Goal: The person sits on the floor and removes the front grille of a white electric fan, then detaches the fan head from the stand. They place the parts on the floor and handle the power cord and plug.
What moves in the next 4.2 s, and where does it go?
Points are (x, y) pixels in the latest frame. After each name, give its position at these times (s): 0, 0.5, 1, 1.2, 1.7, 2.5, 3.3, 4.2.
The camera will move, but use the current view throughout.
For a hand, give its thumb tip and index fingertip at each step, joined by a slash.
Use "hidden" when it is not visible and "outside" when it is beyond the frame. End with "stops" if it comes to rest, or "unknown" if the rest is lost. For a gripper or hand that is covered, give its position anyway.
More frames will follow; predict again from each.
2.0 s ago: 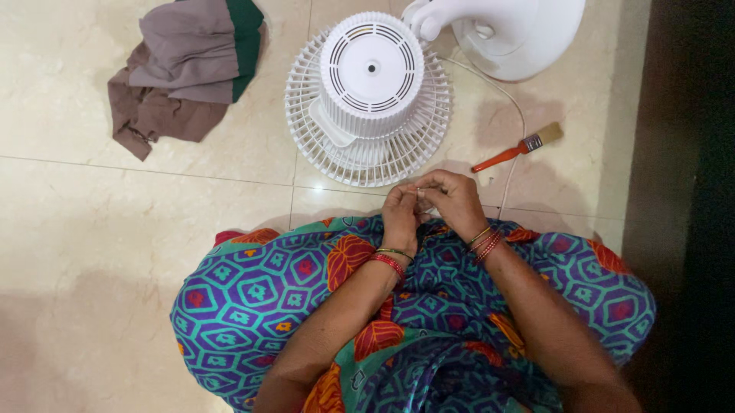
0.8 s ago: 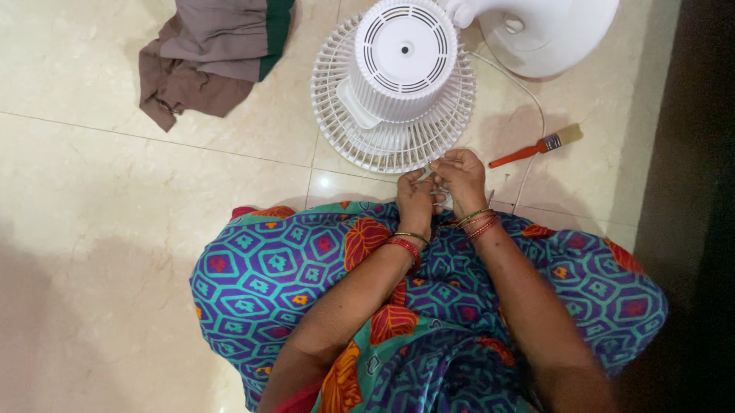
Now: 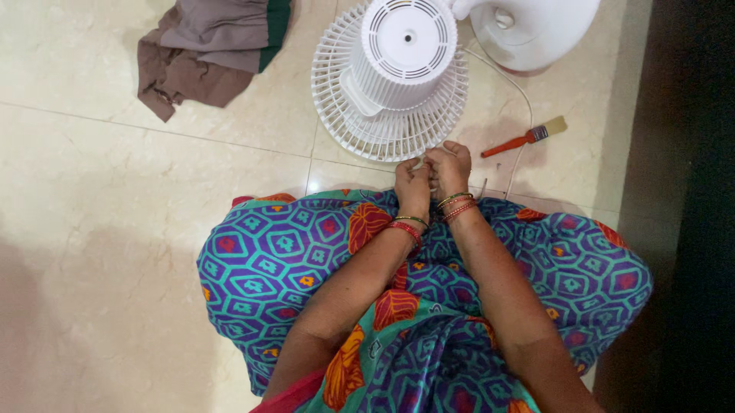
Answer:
left hand: (425, 165)/(419, 159) (419, 168)/(421, 163) (421, 171)/(423, 165) (422, 167)/(425, 163) (422, 165)/(425, 161) (420, 168)/(419, 163) (447, 200)/(435, 187) (463, 217)/(453, 210)
right hand: (431, 151)/(444, 145) (435, 153)/(435, 148) (432, 151)/(439, 144) (431, 150)/(435, 150) (432, 149)/(434, 147) (434, 151)/(444, 142) (497, 156)/(499, 159) (492, 181)/(495, 179)

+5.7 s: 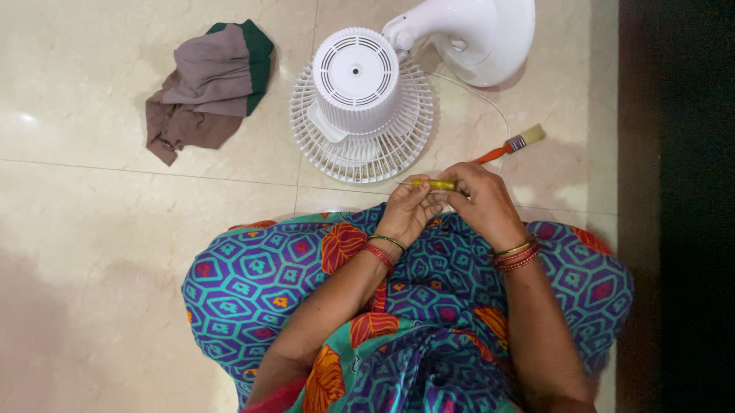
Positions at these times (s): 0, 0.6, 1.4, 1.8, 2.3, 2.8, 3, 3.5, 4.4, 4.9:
yellow-handled screwdriver: (432, 185) (407, 153) (411, 158) (417, 159) (418, 159) (417, 159) (414, 158) (409, 160) stops
left hand: (424, 184)/(429, 179) (399, 193)/(384, 187) (408, 194)/(393, 184) (407, 196)/(393, 183) (405, 192)/(395, 187) (412, 202)/(391, 179) (416, 204)/(400, 186) (359, 140)/(355, 122) (400, 173)/(402, 152) (404, 172)/(404, 157)
right hand: (449, 193)/(445, 178) (419, 154)/(413, 136) (418, 162)/(412, 147) (420, 166)/(417, 148) (424, 163)/(417, 150) (422, 163)/(417, 154) (418, 165)/(418, 158) (412, 165)/(417, 163) (403, 165)/(415, 159) (413, 164)/(413, 154)

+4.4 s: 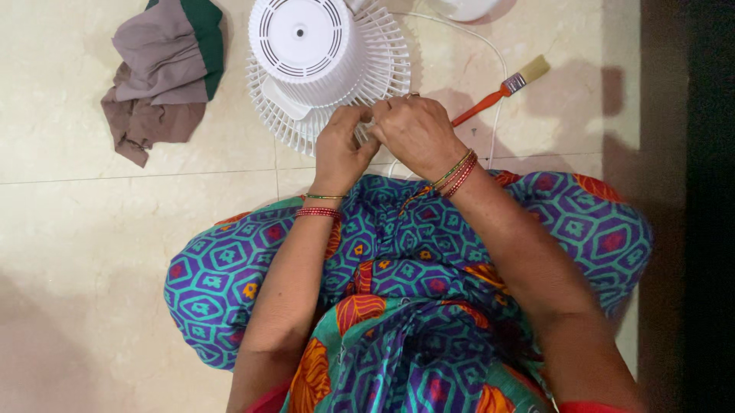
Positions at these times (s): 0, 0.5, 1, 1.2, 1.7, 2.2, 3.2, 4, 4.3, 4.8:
yellow-handled screwdriver: (370, 127) (370, 129) (373, 125) (372, 123) (373, 124) (373, 124) (379, 124) (384, 117) (375, 124) (376, 129)
left hand: (373, 138)/(370, 113) (380, 135)/(376, 118) (384, 132)/(377, 113) (383, 132)/(375, 113) (382, 135)/(378, 125) (385, 135)/(375, 116) (381, 131)/(380, 116) (379, 131)/(378, 112) (384, 133)/(378, 116) (387, 135)/(381, 118)
right hand: (373, 129)/(386, 119) (381, 126)/(379, 115) (392, 122)/(386, 113) (383, 125)/(387, 116) (387, 129)/(372, 117) (387, 127)/(386, 118) (391, 123)/(389, 117) (381, 126)/(386, 114) (387, 125)/(384, 116) (388, 125)/(386, 126)

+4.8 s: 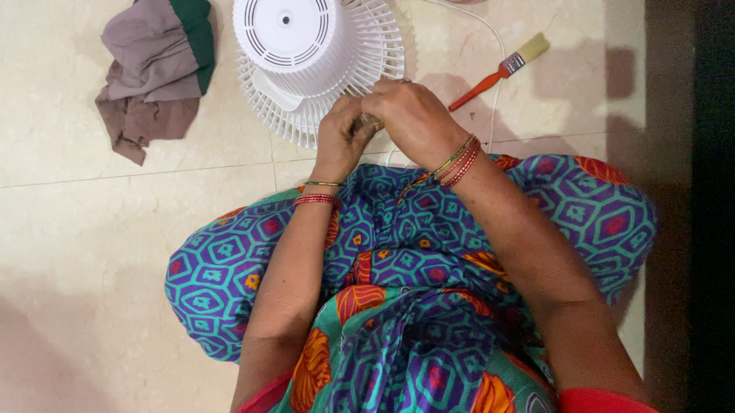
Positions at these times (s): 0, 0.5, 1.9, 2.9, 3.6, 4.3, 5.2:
left hand: (380, 125)/(373, 108) (374, 120)/(374, 107) (379, 122)/(373, 105) (376, 121)/(366, 90) (376, 121)/(365, 94) (376, 123)/(369, 110) (374, 125)/(367, 116)
right hand: (379, 115)/(378, 115) (381, 113)/(376, 110) (378, 116)/(380, 105) (377, 118)/(368, 104) (378, 114)/(373, 105) stops

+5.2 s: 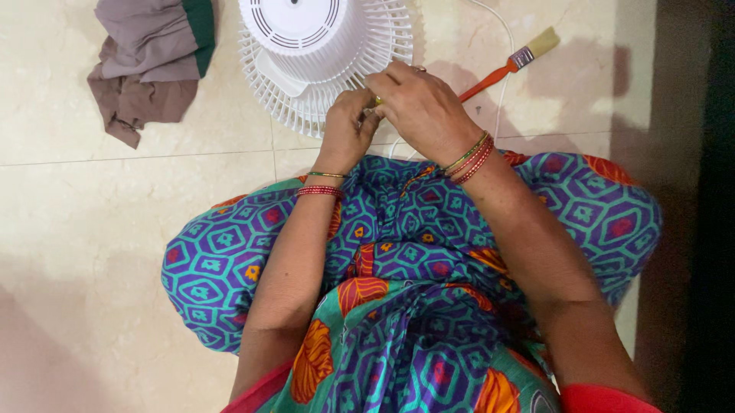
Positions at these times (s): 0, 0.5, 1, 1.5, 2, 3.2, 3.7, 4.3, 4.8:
yellow-handled screwdriver: (377, 100) (381, 99) (381, 98) (379, 98) (376, 102) (340, 74) (344, 73) (353, 77) (369, 89)
left hand: (381, 114)/(375, 104) (379, 115)/(378, 95) (381, 114)/(380, 95) (382, 114)/(379, 95) (381, 113)/(378, 98) (354, 88)/(340, 93) (359, 88)/(345, 90) (366, 93)/(353, 86) (374, 108)/(365, 88)
right hand: (385, 104)/(384, 93) (384, 110)/(387, 91) (382, 107)/(390, 93) (378, 109)/(388, 92) (380, 107)/(386, 91) (410, 151)/(390, 114) (401, 162)/(394, 122) (385, 162)/(383, 110) (391, 130)/(394, 107)

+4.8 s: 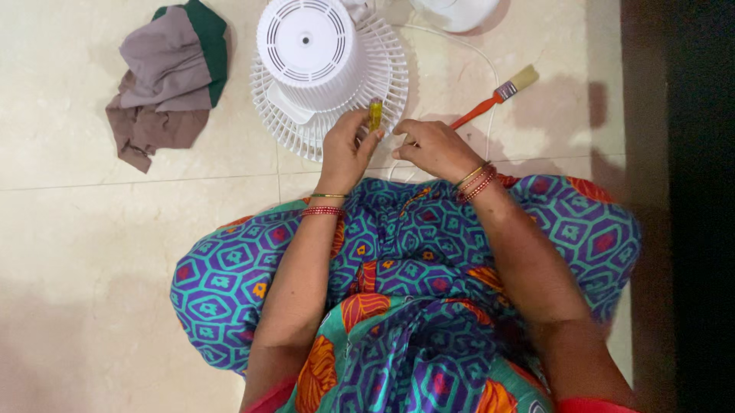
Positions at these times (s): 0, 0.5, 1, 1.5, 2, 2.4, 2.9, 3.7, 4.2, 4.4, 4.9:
white electric fan: (323, 68) (323, 68) (323, 68) (323, 68) (323, 68) (330, 67) (379, 52) (381, 45) (354, 55) (346, 55) (349, 48)
yellow-handled screwdriver: (376, 117) (405, 110) (473, 93) (462, 116) (383, 171) (409, 124) (479, 79) (463, 88) (447, 14) (450, 3) (467, 91)
left hand: (379, 134)/(372, 116) (403, 145)/(391, 124) (393, 138)/(390, 124) (384, 128)/(381, 117) (231, 61)/(214, 47) (264, 111)/(280, 117) (337, 126)/(348, 129) outside (290, 72)/(271, 66) (281, 102)/(268, 97) (229, 128)/(227, 136)
right hand: (395, 154)/(397, 134) (402, 105)/(410, 109) (465, 110)/(475, 108) (474, 116)/(476, 119) (380, 186)/(384, 176) (394, 141)/(394, 142) (450, 92)/(454, 89) (435, 91)/(437, 91) (425, 28)/(422, 19) (424, 12)/(421, 11) (439, 103)/(442, 101)

